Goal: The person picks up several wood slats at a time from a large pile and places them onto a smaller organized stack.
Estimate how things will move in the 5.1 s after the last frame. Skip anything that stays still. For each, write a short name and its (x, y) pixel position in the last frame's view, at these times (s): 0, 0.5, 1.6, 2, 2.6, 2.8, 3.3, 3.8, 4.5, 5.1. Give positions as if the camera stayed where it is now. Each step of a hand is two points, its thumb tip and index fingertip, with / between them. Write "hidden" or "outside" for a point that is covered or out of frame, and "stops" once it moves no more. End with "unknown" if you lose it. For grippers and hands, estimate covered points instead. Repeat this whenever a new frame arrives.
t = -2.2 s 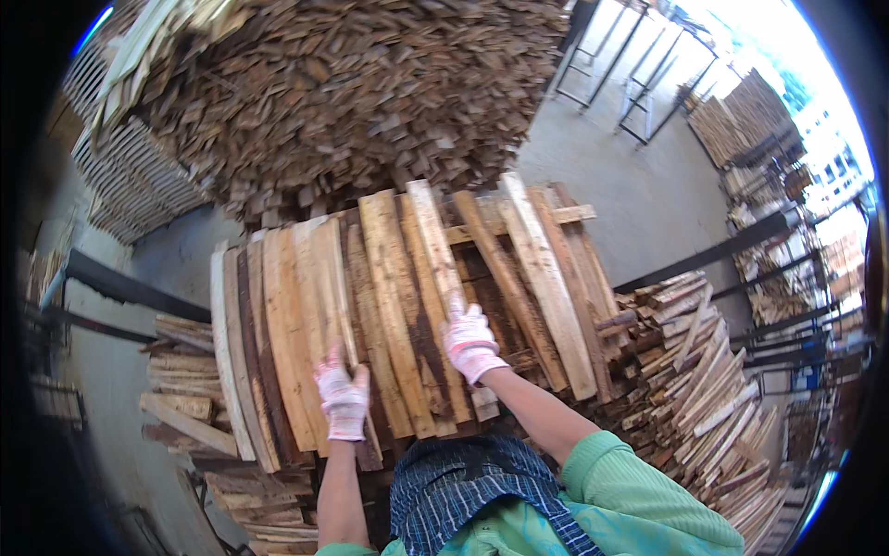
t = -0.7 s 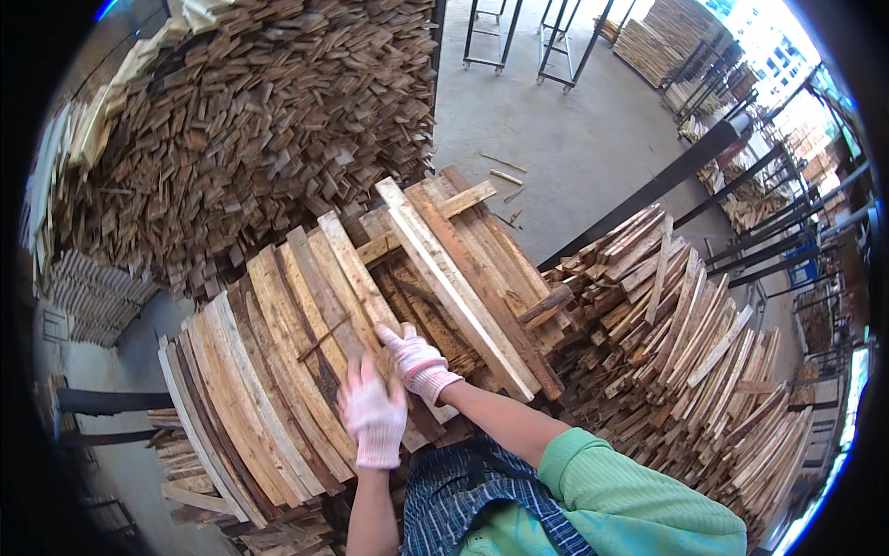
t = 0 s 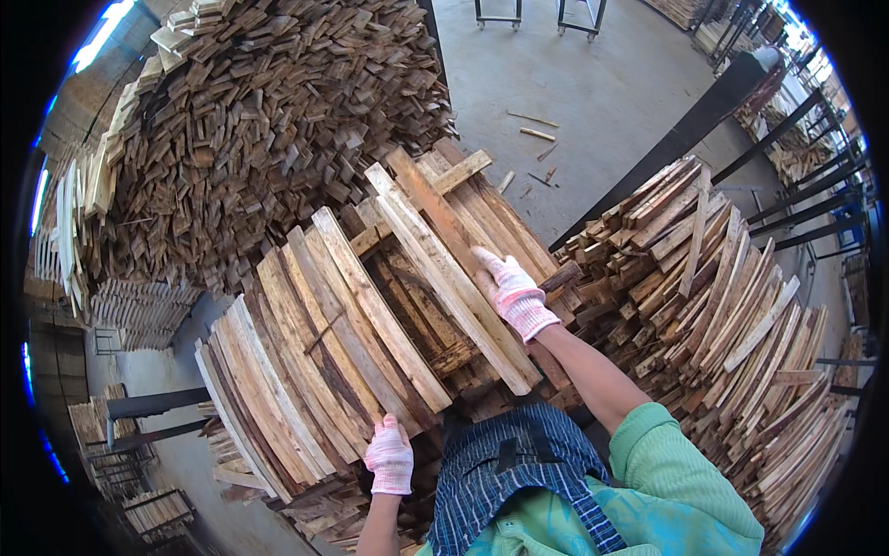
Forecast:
whitish wood slat: (449, 281) (449, 281) (459, 266) (423, 287) (401, 305) (388, 303) stops
thick reddish and pale wood slat: (474, 263) (449, 265) (490, 274) stops
tan wood slat: (696, 234) (696, 234) (696, 234) (696, 234) (696, 234) (696, 234) (706, 238) (648, 293) (410, 331) (407, 315)
left hand: (404, 426)/(390, 417) (413, 449)/(407, 446) (449, 303)/(426, 286) (262, 227)/(264, 226) (388, 302)/(349, 285) (392, 301)/(352, 288) (448, 309)/(430, 286) (642, 311)/(627, 268) (441, 328)/(390, 303) (437, 276)/(410, 256)
right hand: (481, 273)/(478, 251) (457, 297)/(450, 262) (467, 297)/(467, 250) (433, 306)/(428, 277) (415, 308)/(404, 287) (575, 279)/(572, 266) (669, 283)/(690, 270) (621, 380)/(626, 356) (710, 335)/(734, 332) (716, 360)/(714, 364)

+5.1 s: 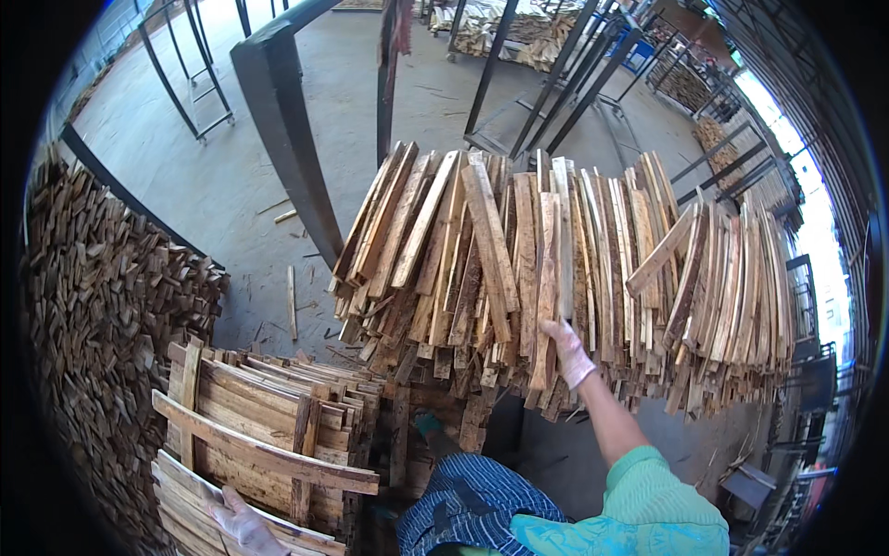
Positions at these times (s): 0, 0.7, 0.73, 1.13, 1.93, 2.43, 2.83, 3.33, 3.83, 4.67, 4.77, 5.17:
thick reddish and pale wood slat: (263, 453) (266, 444) (259, 453) outside outside outside outside outside outside outside outside outside
tan wood slat: (243, 514) (240, 502) (240, 502) (240, 502) (240, 502) hidden hidden hidden (246, 493) (235, 496) stops
light brown wood slat: (549, 289) (290, 376) (269, 388) outside (265, 553) outside (189, 550) outside (185, 554) stops
left hand: (231, 477)/(210, 472) (227, 435)/(213, 446) (221, 442)/(213, 448) outside outside outside outside outside outside outside outside outside
right hand: (549, 325)/(558, 317) (407, 459)/(383, 413) (389, 461)/(360, 416) outside/(232, 539) outside/(249, 554) outside (195, 553)/(181, 553) outside (242, 482)/(224, 455) outside outside outside

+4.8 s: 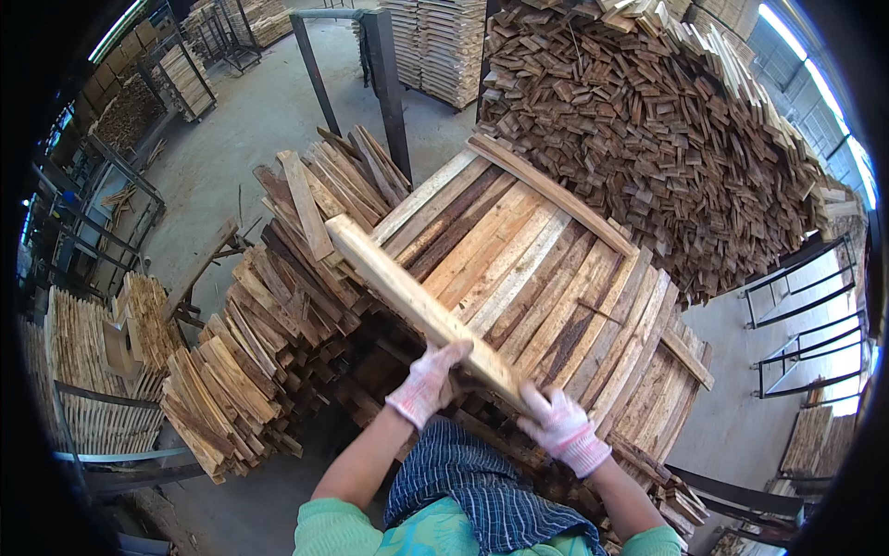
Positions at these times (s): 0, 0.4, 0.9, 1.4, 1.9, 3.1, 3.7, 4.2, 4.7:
thick reddish and pale wood slat: (433, 318) (429, 290) hidden hidden hidden hidden hidden (449, 304) (449, 304)
thin pinkish wood slat: hidden hidden outside outside hidden outside outside (692, 521) (554, 198)
reddish brown wood slat: hidden hidden hidden hidden hidden outside outside outside (615, 260)
orange wood slat: hidden hidden hidden hidden hidden outside outside (632, 553) (547, 267)
dark bark-covered slat: hidden hidden hidden outside outside outside outside (639, 520) (502, 267)
yellowish wood slat: hidden hidden hidden hidden hidden outside outside (647, 539) (527, 263)
left hand: (471, 346)/(464, 338) (440, 302)/(457, 291) (571, 413)/(599, 380) outside unknown
right hand: (520, 424)/(522, 386) (517, 369)/(505, 346) (578, 482)/(598, 471) outside outside outside outside (627, 555)/(623, 541) (561, 256)/(569, 275)

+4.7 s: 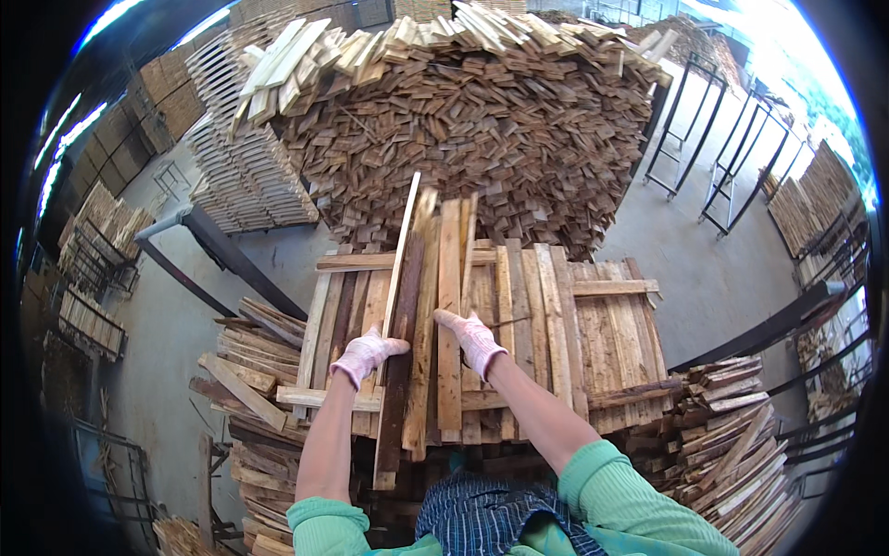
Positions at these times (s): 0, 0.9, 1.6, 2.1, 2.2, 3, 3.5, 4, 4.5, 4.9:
thin pinkish wood slat: (396, 278) (387, 334) (358, 323) (361, 319) (350, 322) (327, 318) stops
reddish brown wood slat: (468, 292) (627, 343) (589, 341) (592, 333) stops
orange wood slat: (449, 317) (461, 321) (461, 321) (481, 318) (476, 315) (499, 319) (506, 326) (468, 312) (447, 314) (444, 322)
dark bark-covered slat: (399, 354) (440, 319) stops
yellowish wood slat: (421, 334) (405, 331) (405, 331) (405, 331) (405, 331) (405, 331) (384, 360) (380, 369) (382, 293) (384, 285)
long yellowish wood slat: (417, 299) (389, 333) (389, 333) (389, 333) (389, 333) (389, 333) (380, 326) (387, 325) (389, 290) (395, 283)
left hand: (409, 347)/(390, 330) (396, 436)/(363, 412) (355, 417)/(325, 405) (375, 412)/(349, 373) (373, 408)/(360, 359) (395, 338)/(374, 303) (385, 387)/(366, 352) (398, 447)/(368, 412) (390, 348)/(369, 312) (386, 320)/(371, 282)
right hand: (437, 313)/(463, 314) (626, 352)/(633, 338) (578, 347)/(600, 325) (458, 326)/(476, 291) (451, 323)/(468, 286) (475, 333)/(494, 292) (482, 346)/(503, 300) (448, 329)/(463, 286) (424, 328)/(447, 291) (421, 342)/(445, 307)

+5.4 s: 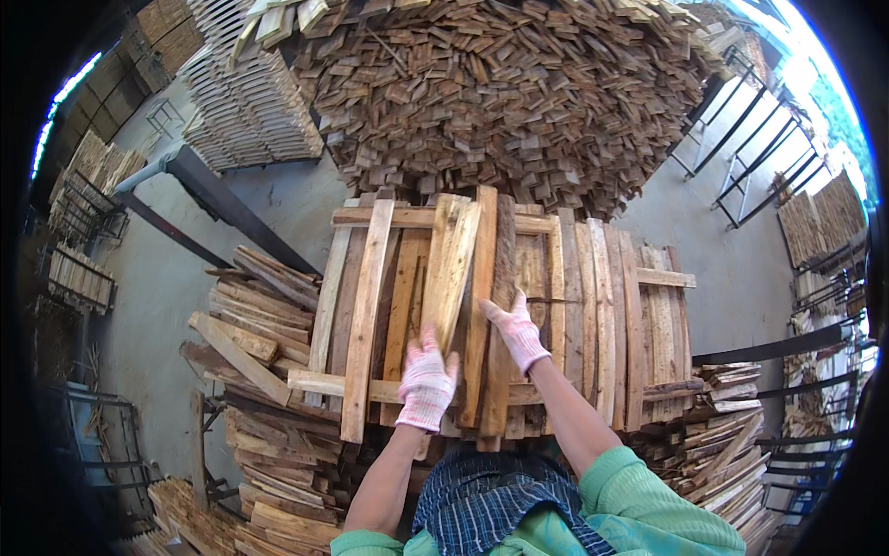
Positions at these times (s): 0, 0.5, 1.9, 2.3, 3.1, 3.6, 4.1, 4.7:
orange wood slat: (479, 306) (469, 298) (673, 331) (669, 322) stops
dark bark-covered slat: (500, 317) (488, 307) (684, 345) (671, 331) (664, 324) hidden hidden hidden
yellowish wood slat: (439, 299) (695, 330) (695, 330) (695, 330) (695, 330) hidden hidden hidden
long yellowish wood slat: (453, 299) (353, 304) (673, 347) (613, 334) (701, 330) hidden hidden hidden
left hand: (453, 356)/(424, 321) (373, 359)/(347, 326) (665, 352)/(639, 322) (585, 344)/(577, 312) (678, 336)/(673, 312) (664, 323)/(669, 297) (704, 458)/(713, 446) (728, 529)/(709, 513)
right hand: (482, 304)/(519, 287) (468, 300)/(505, 275) (672, 333)/(685, 318) (666, 321)/(664, 303) (690, 294)/(695, 277) (697, 474)/(703, 471) outside (721, 541)/outside

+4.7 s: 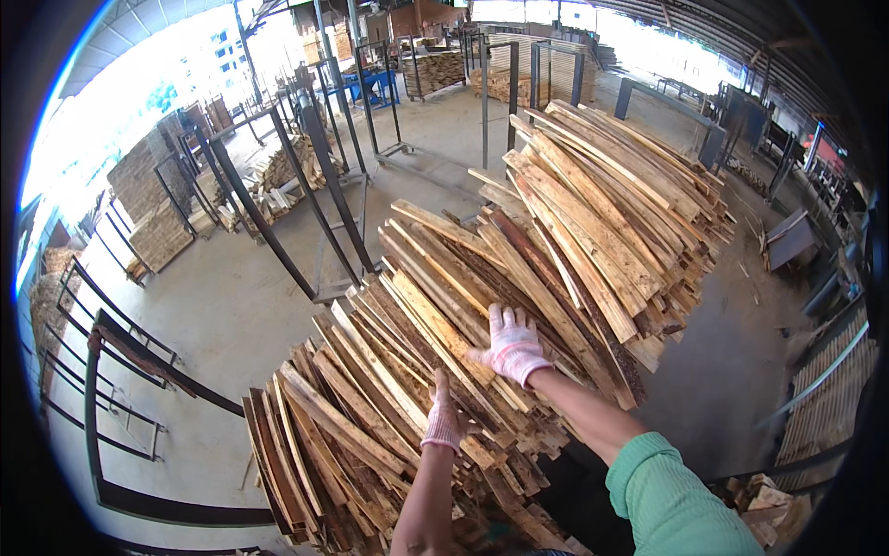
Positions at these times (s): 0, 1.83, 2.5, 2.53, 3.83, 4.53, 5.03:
bundle of wood slats: (458, 341) (443, 483) outside outside hidden hidden hidden
grey-brown wood slat: hidden (451, 434) outside outside hidden outside outside
left hand: (444, 366)/(437, 391) (451, 537)/(436, 526) outside unknown
right hand: (469, 351)/(498, 303) (475, 484)/(465, 481) outside outside unknown

